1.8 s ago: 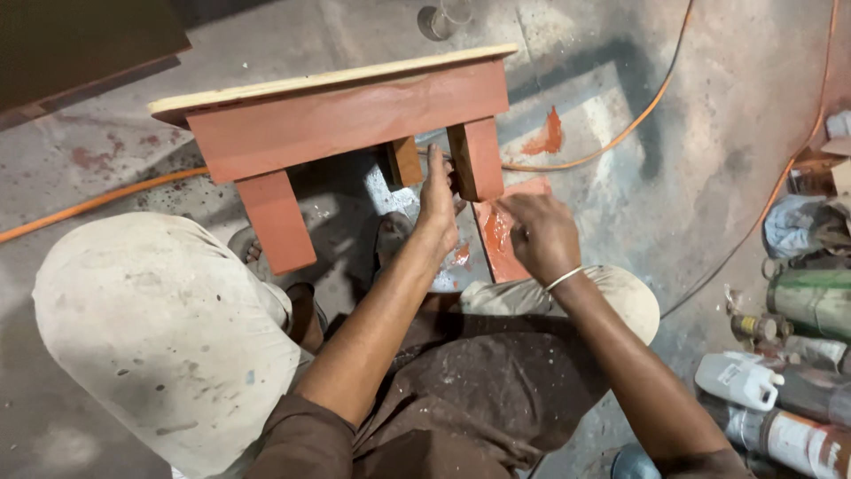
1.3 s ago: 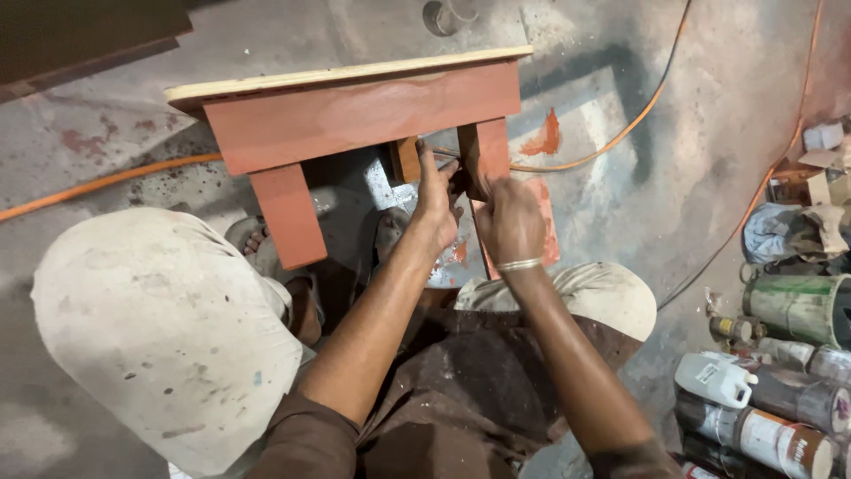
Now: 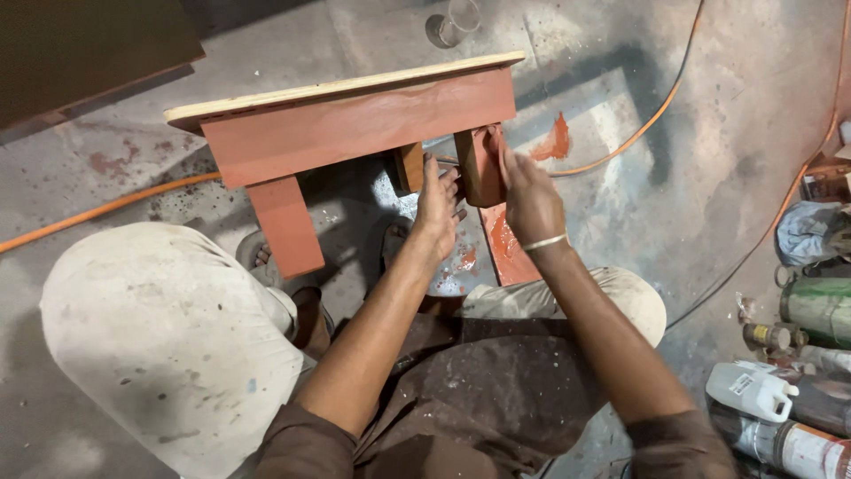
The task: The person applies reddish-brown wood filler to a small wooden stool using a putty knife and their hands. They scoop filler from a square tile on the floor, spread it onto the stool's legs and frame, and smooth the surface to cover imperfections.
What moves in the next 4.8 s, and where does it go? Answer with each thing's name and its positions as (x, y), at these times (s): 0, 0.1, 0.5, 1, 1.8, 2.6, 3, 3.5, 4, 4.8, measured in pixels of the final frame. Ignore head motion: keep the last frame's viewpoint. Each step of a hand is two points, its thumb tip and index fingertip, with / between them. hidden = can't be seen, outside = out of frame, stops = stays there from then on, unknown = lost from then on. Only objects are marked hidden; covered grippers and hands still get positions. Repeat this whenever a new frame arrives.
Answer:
wide metal putty knife: (497, 149) (503, 162) (493, 150) (510, 206) (549, 180) (650, 119) (729, 213) (587, 306) (551, 284) (555, 278)
left hand: (427, 159)/(454, 171) (426, 158)/(451, 171) (427, 160)/(465, 171) (418, 161)/(443, 170) outside unknown
right hand: (518, 186)/(508, 147) (530, 202)/(526, 183) (506, 161)/(495, 130) (528, 229)/(518, 204) (552, 186)/(545, 171) (645, 139)/(640, 121) (739, 218)/(734, 187) (588, 310)/(585, 316) (545, 299)/(545, 291) (559, 280)/(561, 277)

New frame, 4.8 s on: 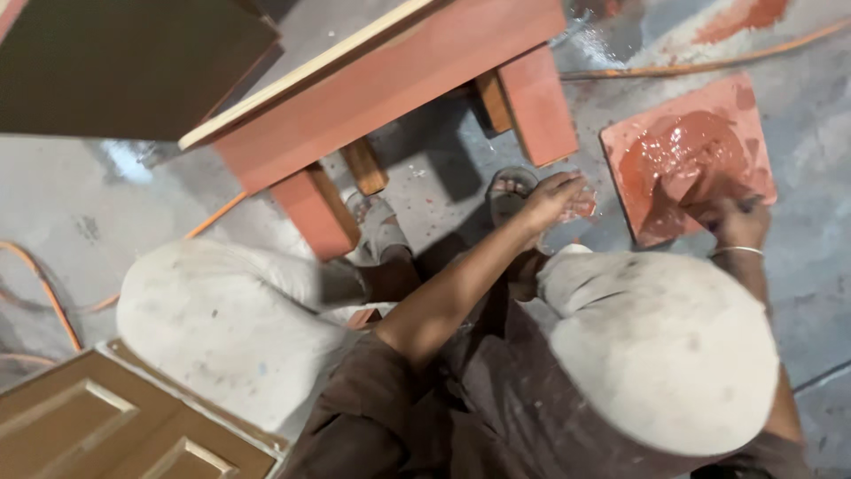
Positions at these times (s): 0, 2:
right hand: (721, 200)/(726, 196) (326, 154)/(311, 140)

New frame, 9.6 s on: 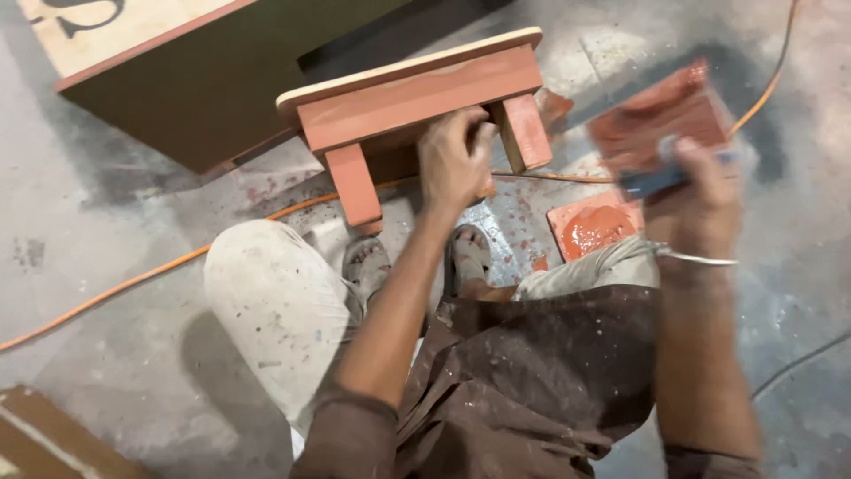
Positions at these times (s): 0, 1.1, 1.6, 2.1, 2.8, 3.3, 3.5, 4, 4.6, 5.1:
wide metal putty knife: (661, 130) (470, 130) (462, 93) (448, 98) (445, 117) (487, 168) (498, 180) (494, 162) (447, 119) (432, 117)
left hand: (490, 129)/(475, 111) (440, 129)/(445, 131) (433, 94)/(438, 91) (423, 103)/(429, 101) (420, 116)/(421, 114) (465, 149)/(494, 135) (471, 160)/(505, 143) (470, 154)/(481, 152) (427, 118)/(429, 117) (409, 117)/(416, 110)
right hand: (687, 163)/(690, 125) (538, 159)/(513, 136) (553, 102)/(558, 74) (531, 113)/(537, 83) (492, 119)/(483, 87) (564, 151)/(509, 127) (534, 178)/(507, 123) (549, 178)/(512, 142) (551, 108)/(551, 95) (560, 105)/(559, 77)

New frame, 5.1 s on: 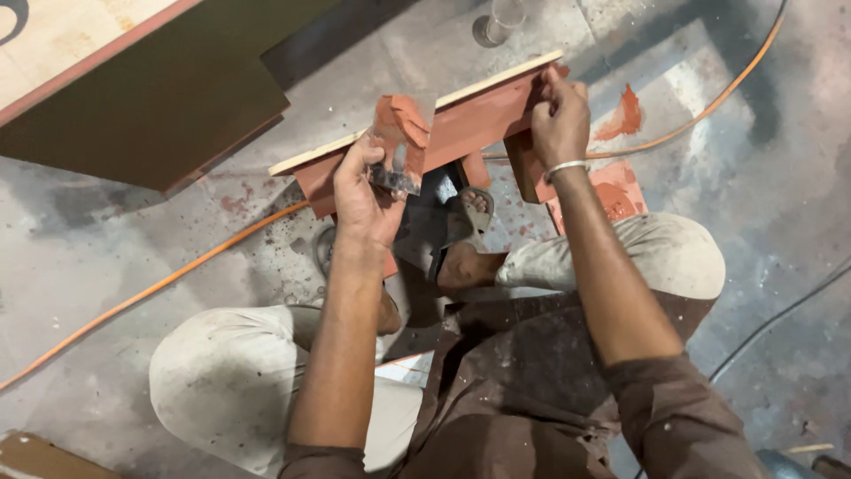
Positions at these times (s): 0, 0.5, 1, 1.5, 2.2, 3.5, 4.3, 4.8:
wide metal putty knife: (400, 142) (402, 159) (437, 220) (432, 195) (354, 136) (410, 243) (427, 251) (310, 180)
left hand: (373, 145)/(380, 134) (376, 155)/(376, 156) (409, 208)/(445, 178) (408, 187)/(431, 166) (326, 152)/(329, 148) (368, 231)/(392, 201) (394, 237)/(419, 218) (275, 192)/(277, 188)
right hand: (543, 103)/(542, 69) (447, 143)/(437, 118) (506, 215)/(457, 211) (504, 215)/(464, 178) (497, 123)/(503, 85) (461, 242)/(396, 200) (492, 245)/(448, 222) (433, 174)/(418, 135)

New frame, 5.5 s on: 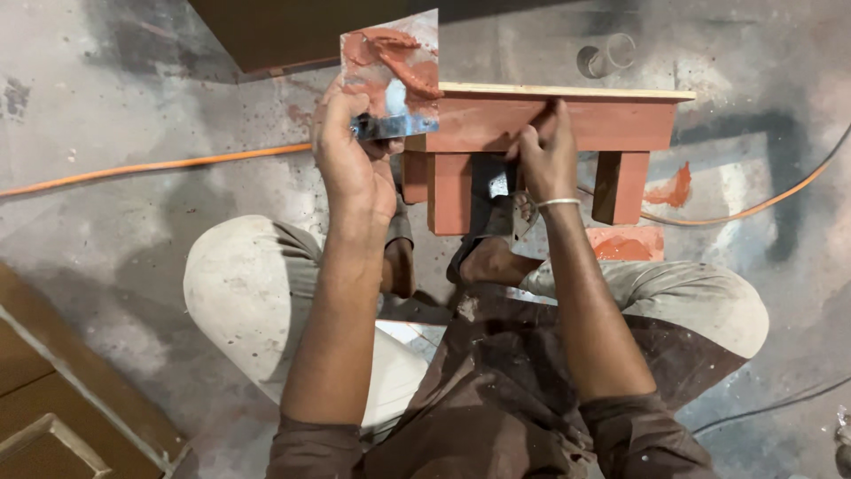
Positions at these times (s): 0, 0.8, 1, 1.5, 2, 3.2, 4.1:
wide metal putty knife: (391, 76) (491, 181) (507, 198) (495, 165) (388, 73) (489, 210) (413, 122)
left hand: (354, 100)/(359, 77) (463, 158)/(469, 161) (478, 171)/(515, 149) (467, 151)/(478, 154) (356, 86)/(363, 80) (468, 184)/(511, 164) (379, 126)/(392, 101)
right hand: (524, 135)/(566, 103) (541, 183)/(526, 121) (597, 210)/(565, 166) (555, 229)/(532, 173) (492, 153)/(491, 115) (557, 239)/(527, 189) (579, 156)/(563, 114)

